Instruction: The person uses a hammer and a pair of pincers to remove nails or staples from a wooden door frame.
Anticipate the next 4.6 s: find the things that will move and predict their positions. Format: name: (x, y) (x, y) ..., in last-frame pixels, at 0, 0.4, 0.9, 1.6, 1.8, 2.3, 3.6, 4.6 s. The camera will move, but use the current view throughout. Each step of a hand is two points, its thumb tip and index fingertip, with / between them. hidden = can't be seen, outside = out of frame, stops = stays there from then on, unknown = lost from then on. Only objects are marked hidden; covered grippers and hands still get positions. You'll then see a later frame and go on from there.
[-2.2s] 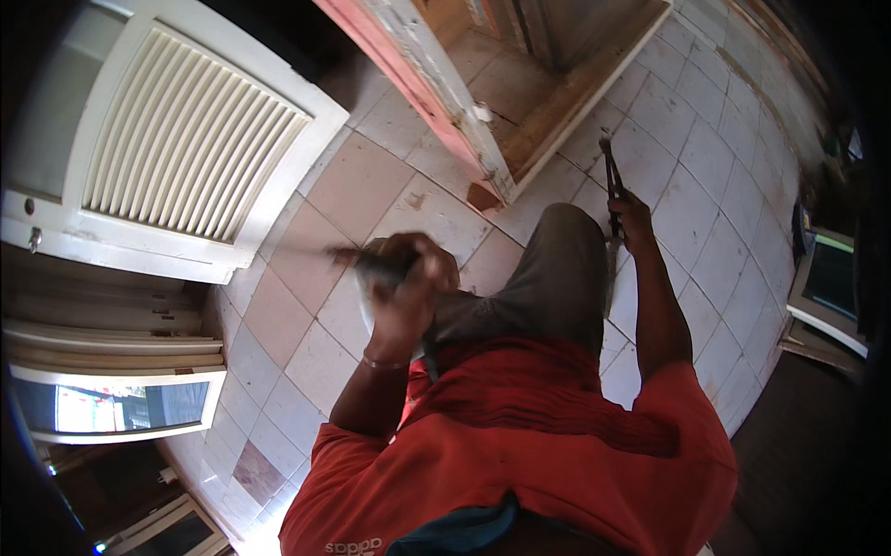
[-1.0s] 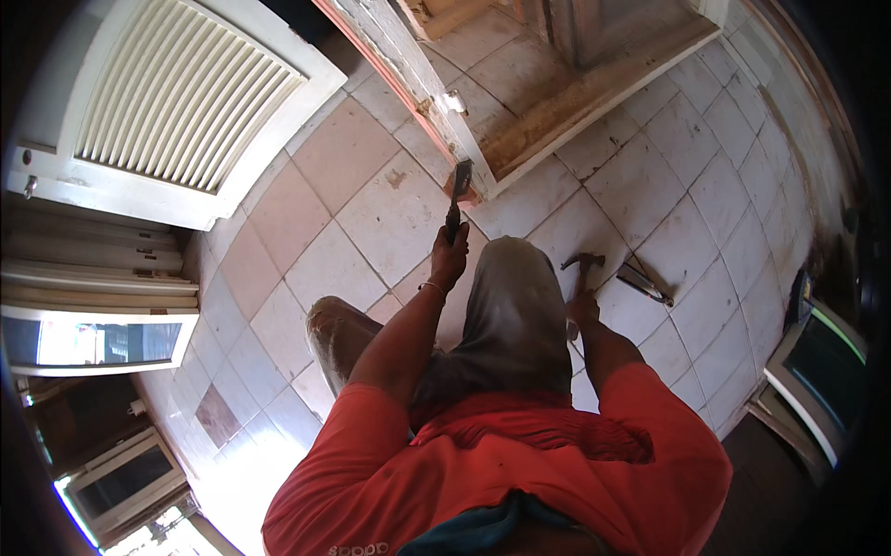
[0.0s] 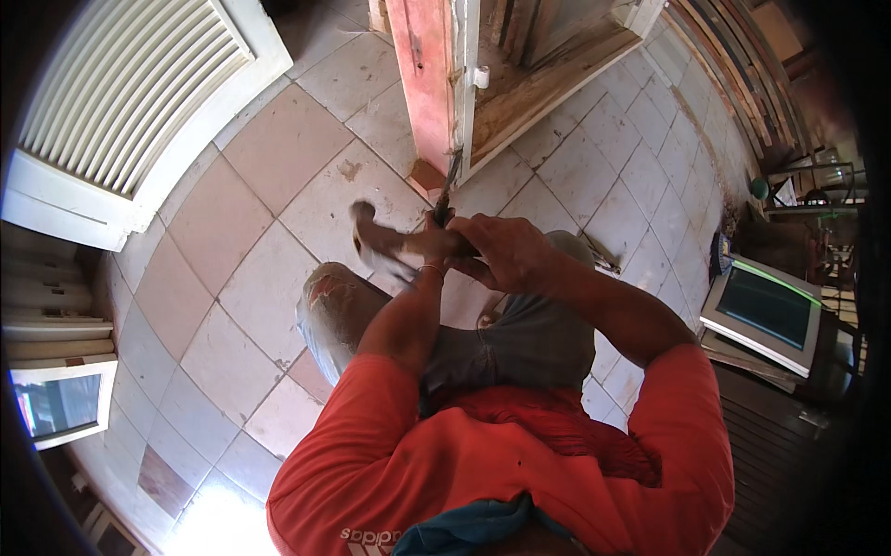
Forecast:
dark flat-bladed chisel: (448, 188) (453, 187) (471, 199) (467, 191) (453, 180) (471, 183) (458, 177) (459, 197)
claw hammer with wooden handle: (415, 243) (406, 235) (441, 257) (479, 234) (484, 238) (499, 244) (418, 225) (520, 192)
left hand: (465, 225)/(460, 216) (462, 221)/(456, 210) (475, 228)/(463, 220) (478, 217)/(467, 210) (465, 207)/(456, 206) (476, 202)/(464, 209) (469, 205)/(454, 210) (463, 203)/(450, 213)
right hand: (475, 255)/(481, 221) (455, 252)/(460, 216) (478, 255)/(484, 228) (499, 264)/(513, 240) (506, 267)/(522, 251) (515, 271)/(530, 254) (476, 243)/(488, 214) (525, 221)/(540, 222)

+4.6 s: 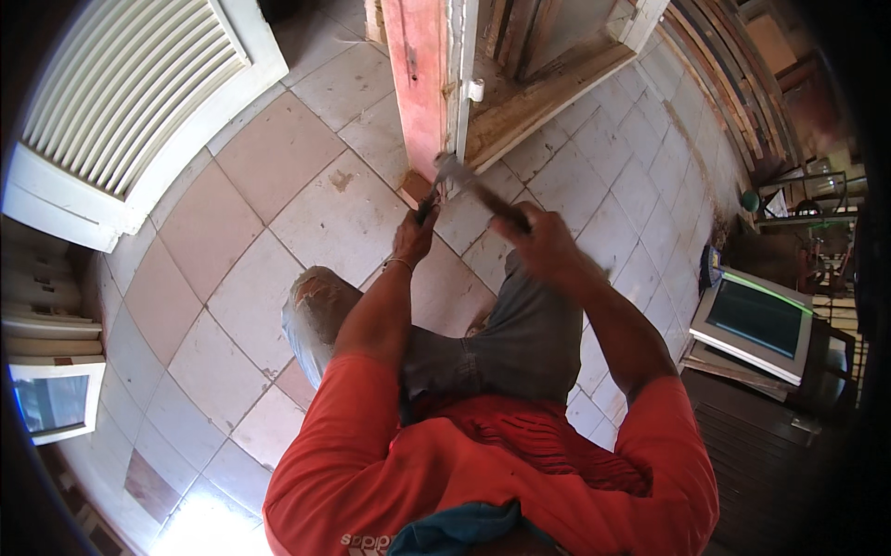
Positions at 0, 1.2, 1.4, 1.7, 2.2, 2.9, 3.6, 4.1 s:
dark flat-bladed chisel: (429, 200) (423, 178) (415, 180) (419, 186) (427, 192) (423, 173) (424, 194) (402, 184)
claw hammer with wooden handle: (483, 195) (557, 176) (545, 171) (533, 182) (465, 178) (409, 223) (474, 186) (529, 130)
left hand: (433, 207)/(421, 218) (406, 190)/(402, 221) (402, 210)/(395, 219) (413, 215)/(402, 224) (429, 215)/(416, 223) (432, 216)/(414, 209) (429, 200)/(422, 212) (403, 182)/(384, 217)
right hand: (493, 224)/(511, 222) (550, 187)/(549, 215) (540, 189)/(540, 214) (533, 204)/(542, 207) (480, 205)/(494, 189) (449, 235)/(470, 216) (481, 215)/(500, 211) (512, 143)/(511, 165)

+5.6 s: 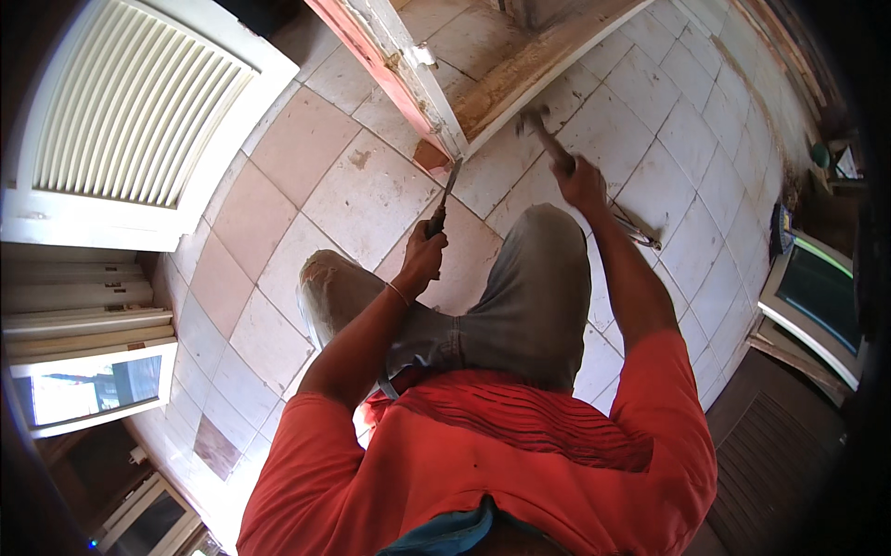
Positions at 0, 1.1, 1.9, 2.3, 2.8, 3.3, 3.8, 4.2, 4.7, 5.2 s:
dark flat-bladed chisel: (443, 206) (395, 215) (376, 253) (361, 257) (361, 243) (357, 246) (350, 247) (356, 240) (357, 239) (362, 235)
claw hammer with wooden handle: (550, 143) (549, 239) stops
long metal pincers: (636, 229) (630, 227) (496, 174) (487, 169) (484, 165) (480, 164) (484, 165) (480, 166) (479, 163) (497, 164)
left hand: (444, 240)/(441, 233) (408, 244)/(404, 235) (394, 282)/(389, 276) (384, 281)/(379, 278) (382, 267)/(376, 262) (379, 271)/(372, 266) (374, 269)/(370, 267) (378, 264)/(373, 260) stops
right hand: (549, 164)/(565, 159) (610, 207)/(611, 224) (522, 195)/(517, 191) (514, 182)/(511, 180) (514, 180)/(513, 176) (509, 180)/(507, 174) (511, 189)/(501, 172) (514, 183)/(498, 161) (513, 181)/(502, 165) (521, 179)/(510, 165)

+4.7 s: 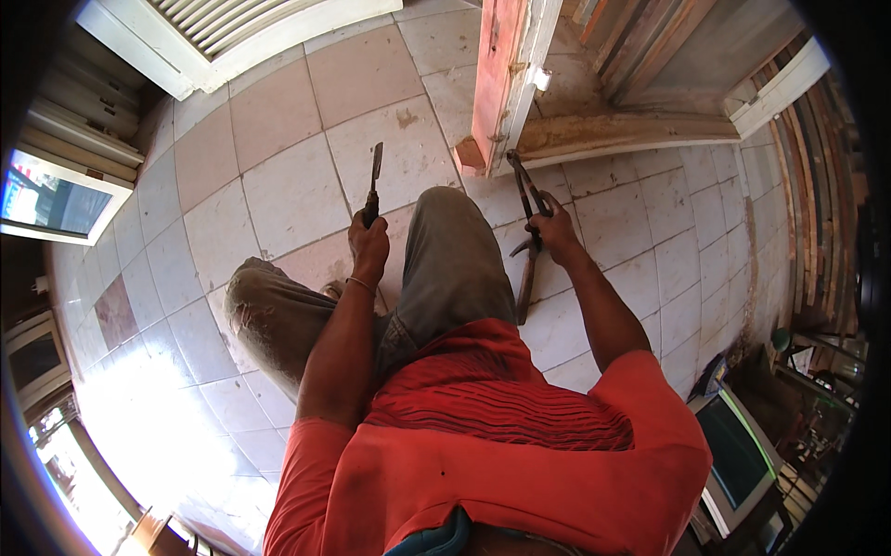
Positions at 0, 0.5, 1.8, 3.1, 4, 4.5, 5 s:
dark flat-bladed chisel: (373, 188) (379, 187) (383, 197) (382, 197) (393, 206) (397, 195) (467, 178)
long metal pincers: (528, 192) (538, 202) (544, 199) (539, 200) (551, 190) (558, 217) (575, 262)
left hand: (382, 220)/(378, 218) (383, 221)/(378, 214) (385, 229)/(381, 226) (385, 229)/(381, 226) (394, 238)/(387, 229) (399, 228)/(395, 217) (458, 209)/(457, 195)
right hand: (534, 219)/(531, 200) (539, 221)/(536, 204) (543, 210)/(530, 189) (550, 206)/(534, 188) (547, 208)/(529, 191) (538, 237)/(545, 228) (512, 280)/(530, 278)

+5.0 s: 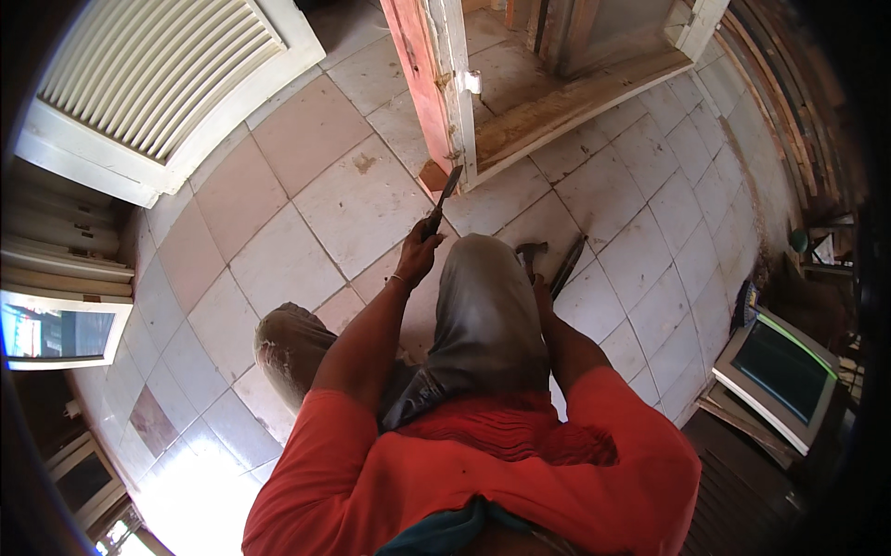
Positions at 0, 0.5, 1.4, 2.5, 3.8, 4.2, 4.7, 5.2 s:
dark flat-bladed chisel: (441, 203) (454, 194) (470, 194) (439, 177) (441, 248) (427, 246) (410, 251) (414, 244)
claw hammer with wooden handle: (532, 268) (552, 235) (445, 220) (556, 262) (526, 280) stops
long metal pincers: (568, 264) (568, 264) (568, 264) (568, 264) (525, 205) (502, 196) (504, 202) (497, 192)
left hand: (442, 236)/(437, 222) (454, 222)/(448, 212) (461, 217)/(457, 209) (436, 192)/(414, 213) (439, 268)/(427, 266) (425, 267)/(414, 264) (409, 271)/(399, 267) (412, 268)/(402, 263)
right hand: (518, 286)/(536, 277) (548, 256)/(559, 251) (461, 243)/(466, 227) (554, 278)/(563, 277) (533, 231)/(528, 220) (515, 222)/(510, 211) (516, 219)/(509, 207) (508, 224)/(507, 209)

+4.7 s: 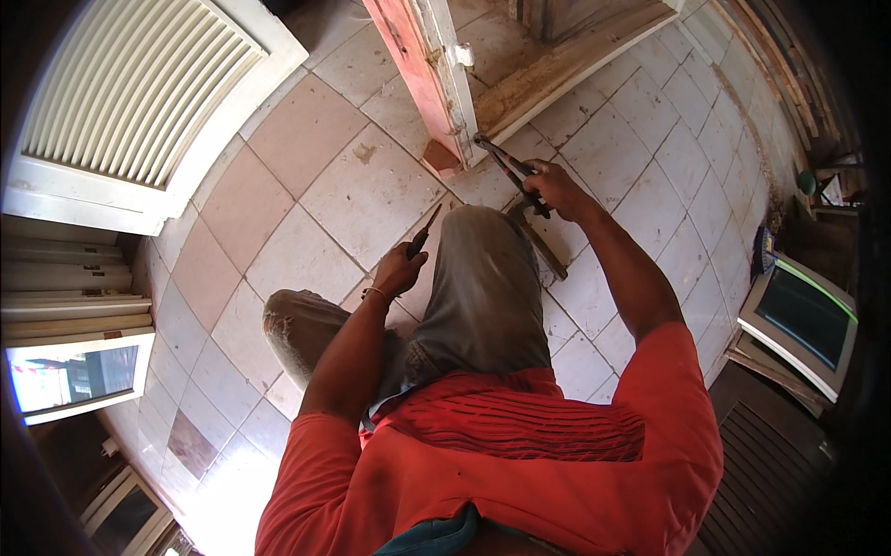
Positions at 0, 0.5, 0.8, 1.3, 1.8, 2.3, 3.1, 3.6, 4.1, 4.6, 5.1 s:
dark flat-bladed chisel: (423, 234) (427, 226) (422, 222) (415, 247) (417, 232) (409, 238) (410, 232) (403, 256) (413, 246) (414, 253) (443, 225)
claw hammer with wooden handle: (542, 243) (542, 243) (542, 243) (542, 243) (542, 243) (542, 243) (542, 243) (542, 243) (542, 243) (542, 243) (551, 200)
long metal pincers: (511, 170) (503, 161) (501, 171) (490, 191) (502, 179) (513, 167) (499, 166) (483, 173) (493, 161) (507, 192) (535, 226)
left hand: (426, 254)/(415, 251) (428, 250)/(418, 247) (426, 249)/(414, 243) (421, 260)/(411, 253) (419, 255)/(407, 249) (414, 261)/(399, 255) (415, 258)/(400, 251) (408, 277)/(393, 272) (422, 271)/(408, 269) (425, 276)/(408, 273) (445, 243)/(433, 250)
right hand: (526, 185)/(517, 175) (518, 191)/(514, 177) (516, 196)/(519, 178) (485, 210)/(491, 214) (510, 204)/(506, 179) (519, 182)/(514, 172) (504, 188)/(507, 174) (482, 189)/(485, 195) (500, 180)/(505, 182) (509, 201)/(512, 214) (546, 228)/(562, 208)

